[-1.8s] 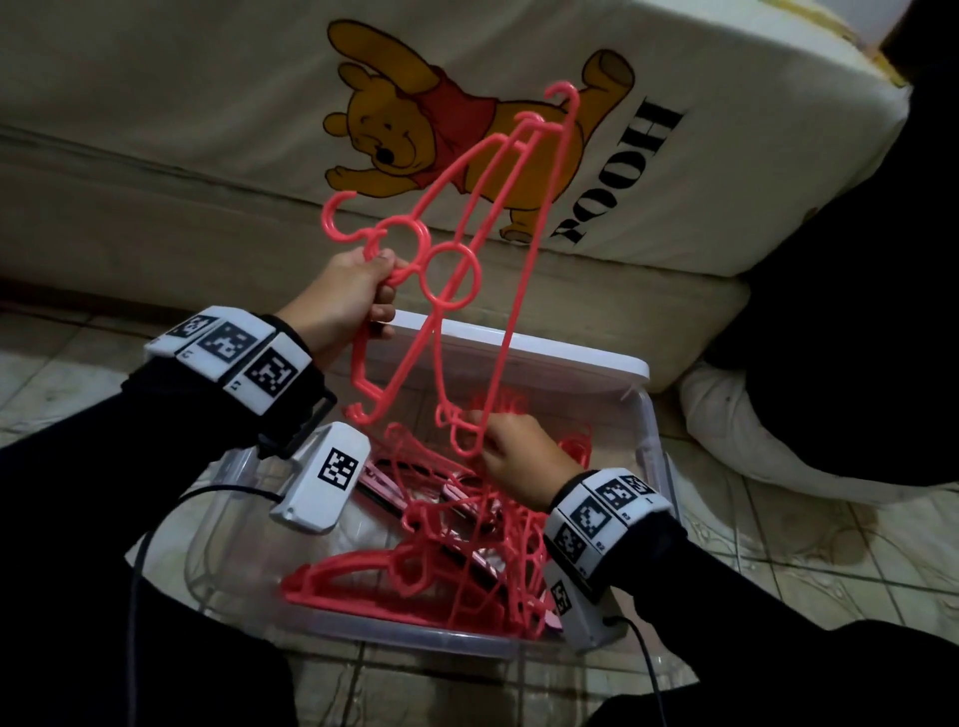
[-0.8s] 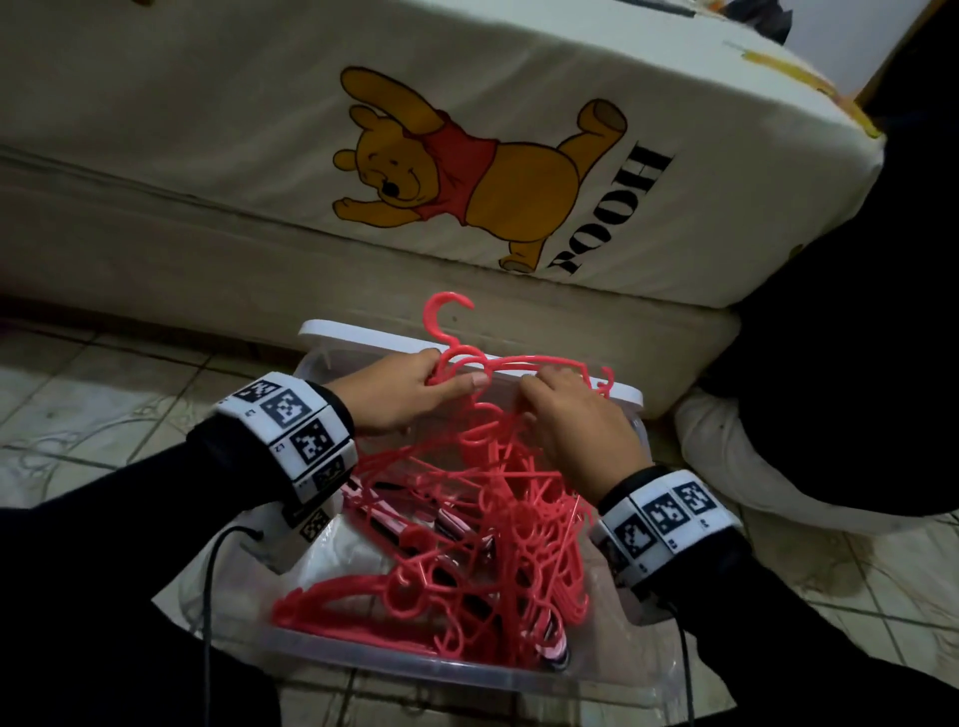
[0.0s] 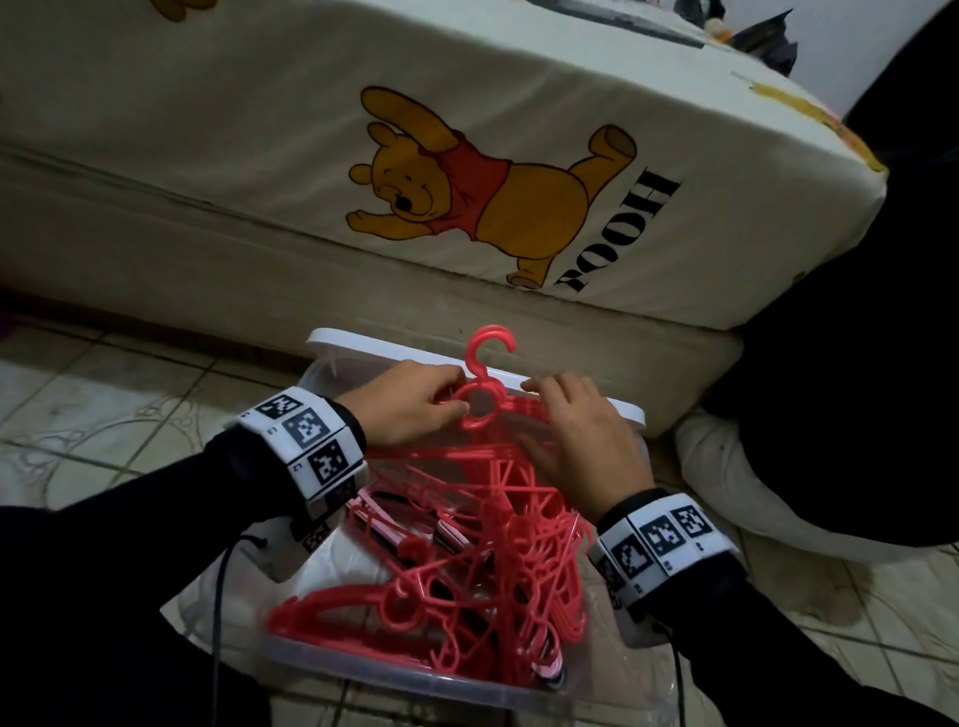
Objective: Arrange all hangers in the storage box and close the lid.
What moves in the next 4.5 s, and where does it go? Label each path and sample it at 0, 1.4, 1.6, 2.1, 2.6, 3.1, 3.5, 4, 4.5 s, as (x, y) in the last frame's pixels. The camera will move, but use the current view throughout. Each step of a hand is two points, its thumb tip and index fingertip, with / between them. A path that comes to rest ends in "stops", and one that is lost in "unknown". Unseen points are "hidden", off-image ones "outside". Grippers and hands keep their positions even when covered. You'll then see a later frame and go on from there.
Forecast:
bunch of red plastic hangers: (482, 417) (434, 349) (444, 346) (474, 392) (467, 413) (454, 401) (447, 389) (447, 393) (455, 389)
red plastic hanger: hidden (503, 444) (559, 391) (504, 421) (476, 454) hidden hidden hidden hidden
left hand: (471, 400)/(461, 399) (425, 329)/(408, 342) (439, 318)/(428, 338) (470, 362)/(459, 385) (468, 377)/(434, 408) (450, 372)/(433, 377) (446, 363)/(430, 366) (448, 368)/(437, 371) (458, 368)/(430, 372)
right hand: (518, 433)/(524, 398) (505, 467)/(509, 466) (545, 391)/(550, 397) (543, 392)/(538, 408) (534, 432)/(526, 416) (547, 427)/(547, 423) (506, 531)/(478, 484) (510, 498)/(498, 488) (547, 455)/(537, 451)

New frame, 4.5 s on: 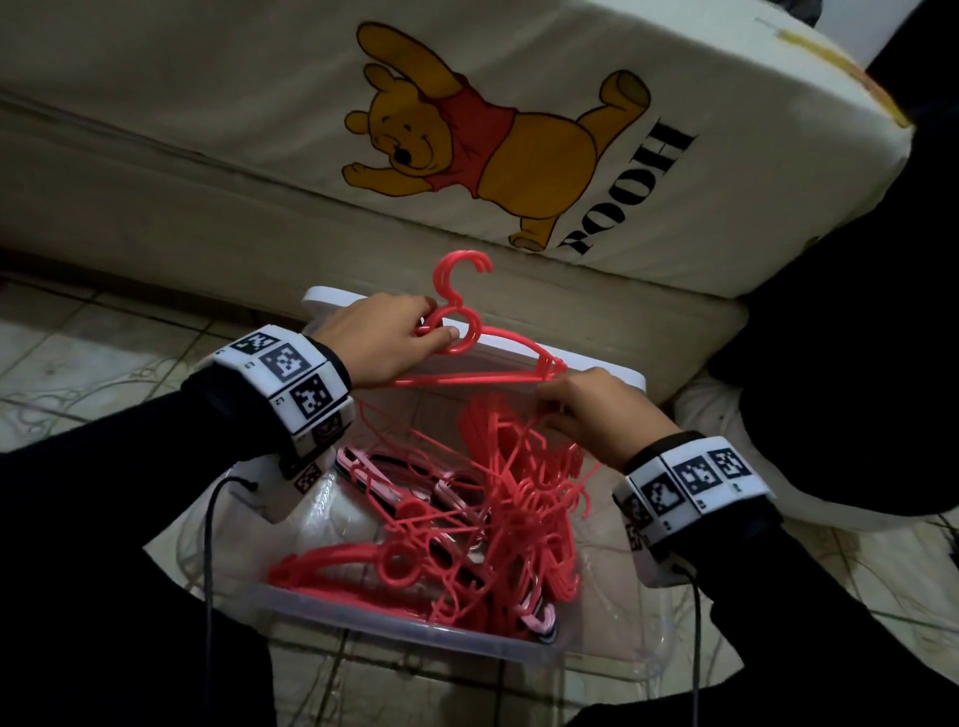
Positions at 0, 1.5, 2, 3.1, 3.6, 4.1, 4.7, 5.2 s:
right hand: (546, 418)/(536, 414) (505, 401)/(504, 403) (532, 513)/(516, 470) (527, 458)/(518, 463) (540, 430)/(528, 434) (495, 450)/(502, 441) (461, 535)/(457, 519) (517, 409)/(499, 399)

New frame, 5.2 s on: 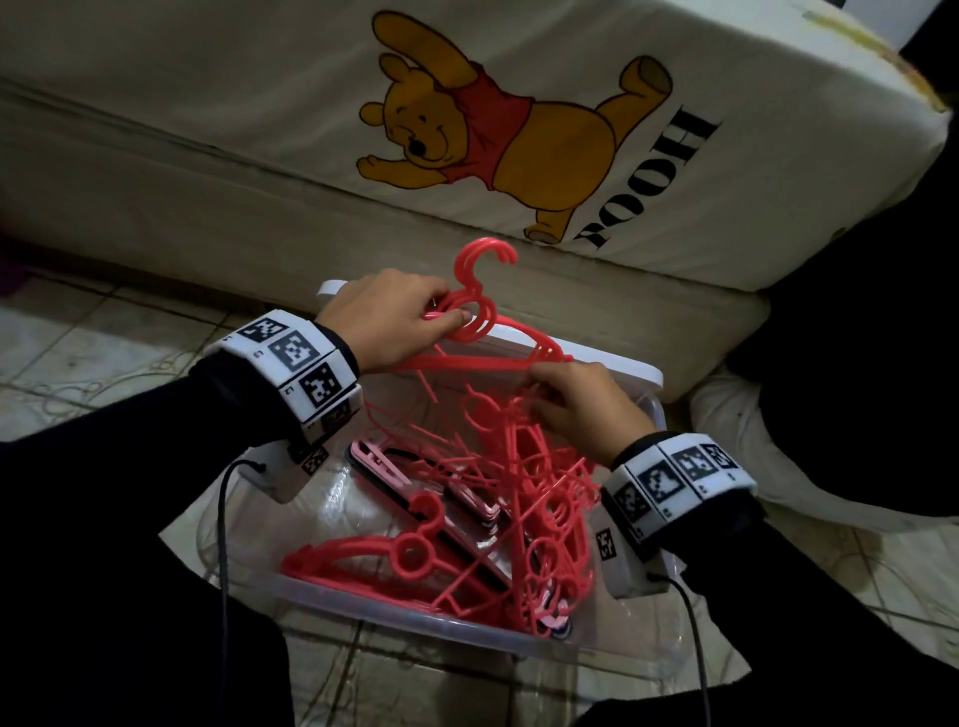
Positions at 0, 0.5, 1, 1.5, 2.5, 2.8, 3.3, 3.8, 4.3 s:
bunch of red plastic hangers: (468, 339) (461, 338) (463, 354) (459, 359) (480, 372) (473, 367) (440, 280) (455, 298) (488, 343)
red plastic hanger: hidden hidden hidden (512, 466) (506, 426) (471, 441) (503, 426) (481, 401) (494, 368)
left hand: (472, 308)/(450, 312) (461, 312)/(438, 315) (468, 329)/(440, 329) (467, 336)/(440, 336) (498, 395)/(478, 350) (489, 382)/(460, 350) (444, 244)/(416, 254) (459, 264)/(434, 276) (511, 320)/(481, 327)
right hand: (532, 404)/(514, 394) (447, 495)/(427, 490) (440, 501)/(418, 499) (514, 408)/(506, 410) (533, 348)/(514, 337) (516, 372)/(504, 365) (553, 342)/(552, 323) (524, 339)/(527, 319) (510, 335)/(521, 325)

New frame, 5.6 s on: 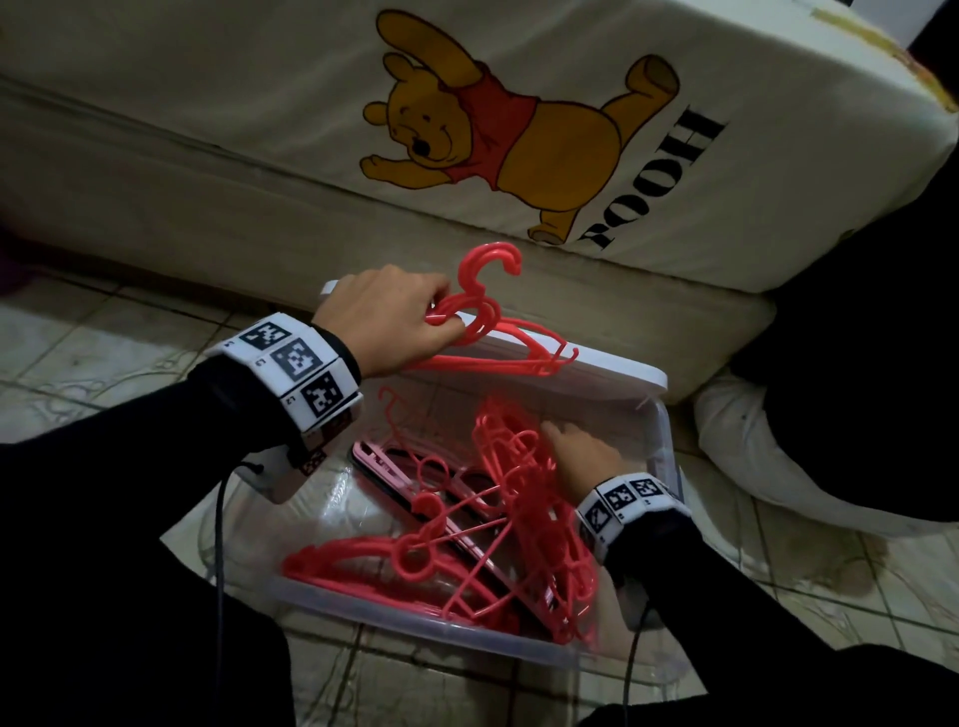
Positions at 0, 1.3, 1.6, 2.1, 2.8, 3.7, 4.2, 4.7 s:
bunch of red plastic hangers: (469, 337) (466, 355) (482, 321) (476, 296) (475, 308) (507, 352) (501, 328) (488, 343)
red plastic hanger: hidden (517, 473) (516, 466) (516, 452) (484, 398) (500, 379) hidden hidden
red plastic hanger: hidden hidden hidden hidden hidden (381, 456) (395, 459) (436, 424)
left hand: (468, 317)/(433, 316) (473, 343)/(439, 332) (479, 312)/(458, 296) (469, 287)/(447, 277) (476, 299)/(451, 296) (528, 338)/(508, 333) (505, 287)/(495, 303) (498, 314)/(478, 310)
right hand: (548, 459)/(542, 439) (542, 461)/(542, 450) (556, 444)/(560, 445) (538, 429)/(546, 438) (504, 373)/(510, 389) (513, 358)/(504, 348) (412, 481)/(425, 451) (456, 421)/(446, 410)

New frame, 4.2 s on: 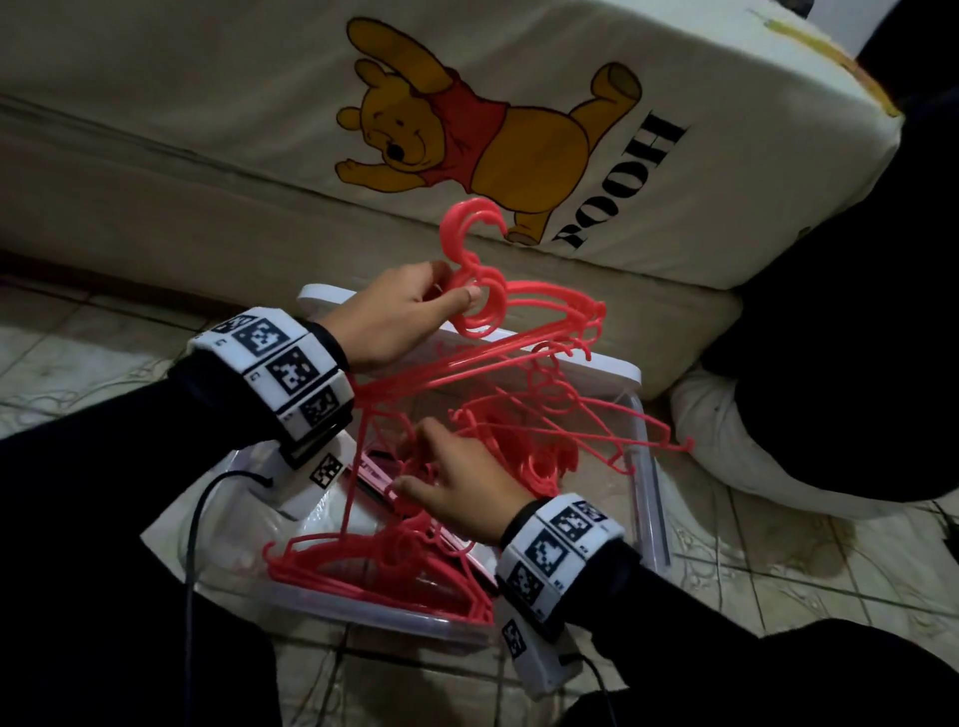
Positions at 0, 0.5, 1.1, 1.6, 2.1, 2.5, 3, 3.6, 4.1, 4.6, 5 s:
bunch of red plastic hangers: (477, 327) (464, 342) (468, 361) (480, 376) (471, 356) (462, 351) (472, 364) (479, 362) (466, 378) (457, 376) (452, 336)
red plastic hanger: (375, 457) (413, 421) (454, 421) (481, 396) hidden hidden hidden hidden hidden hidden hidden
red plastic hanger: hidden hidden hidden (544, 404) (534, 387) (517, 401) (493, 391) (487, 377) hidden hidden hidden
red plastic hanger: hidden hidden hidden hidden hidden hidden hidden hidden hidden (506, 459) (511, 421)
left hand: (479, 286)/(470, 303) (473, 313)/(454, 310) (486, 339)/(462, 341) (483, 383)/(465, 366) (472, 356)/(460, 339) (477, 339)/(442, 336) (492, 326)/(466, 353) (476, 367)/(465, 354) (467, 371)/(443, 348) (471, 356)/(440, 342) (454, 320)/(456, 294)
right hand: (393, 479)/(406, 450) (435, 419)/(425, 408) (427, 452)/(419, 444) (508, 376)/(503, 364) (554, 369)/(560, 346) (571, 369)/(560, 361) (505, 364)/(507, 354) (527, 363)/(538, 317) (510, 395)/(505, 382) (518, 393)/(517, 347) (548, 432)/(553, 416)

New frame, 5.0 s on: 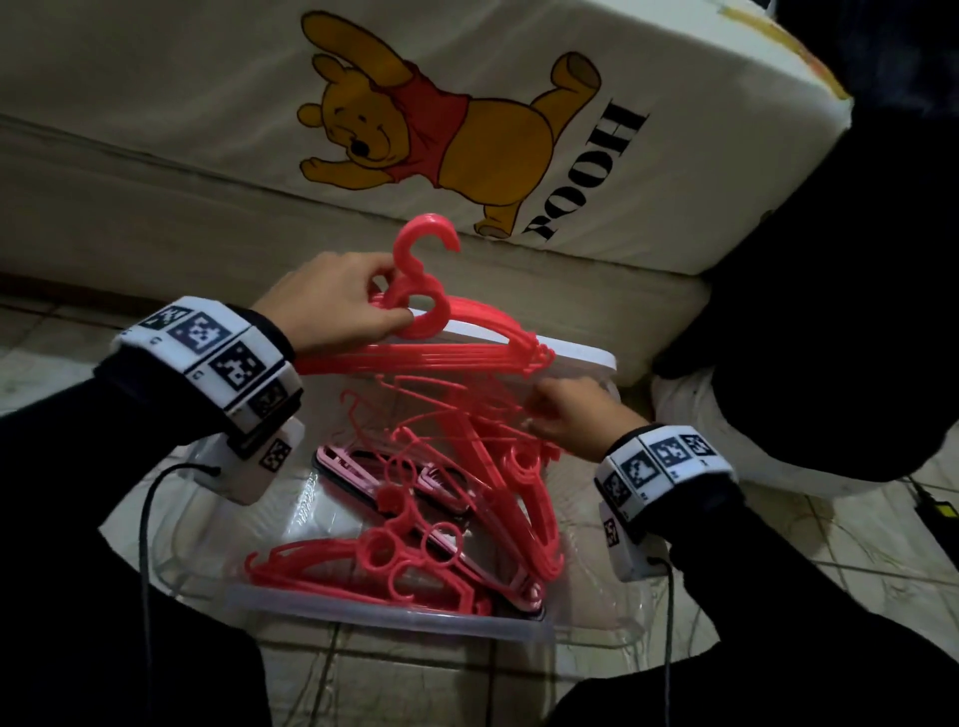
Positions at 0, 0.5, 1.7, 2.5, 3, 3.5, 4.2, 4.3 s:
bunch of red plastic hangers: (421, 330) (413, 316) (418, 305) (414, 306) (411, 294) (435, 305) stops
red plastic hanger: (487, 412) (511, 390) (513, 380) (521, 402) (514, 372) (493, 361) (474, 380) (471, 380)
left hand: (422, 314)/(423, 288) (411, 310)/(402, 302) (430, 288)/(409, 298) (434, 286)/(410, 296) (428, 275)/(404, 282) (453, 299)/(428, 300) (450, 302)/(422, 299) (448, 299)/(419, 297)
right hand: (526, 422)/(530, 406) (532, 370)/(520, 372) (546, 372)/(534, 373) (526, 405)/(513, 393) (499, 374)/(513, 372) (535, 333)/(520, 338) (478, 409)/(470, 406) (474, 410)/(464, 401)

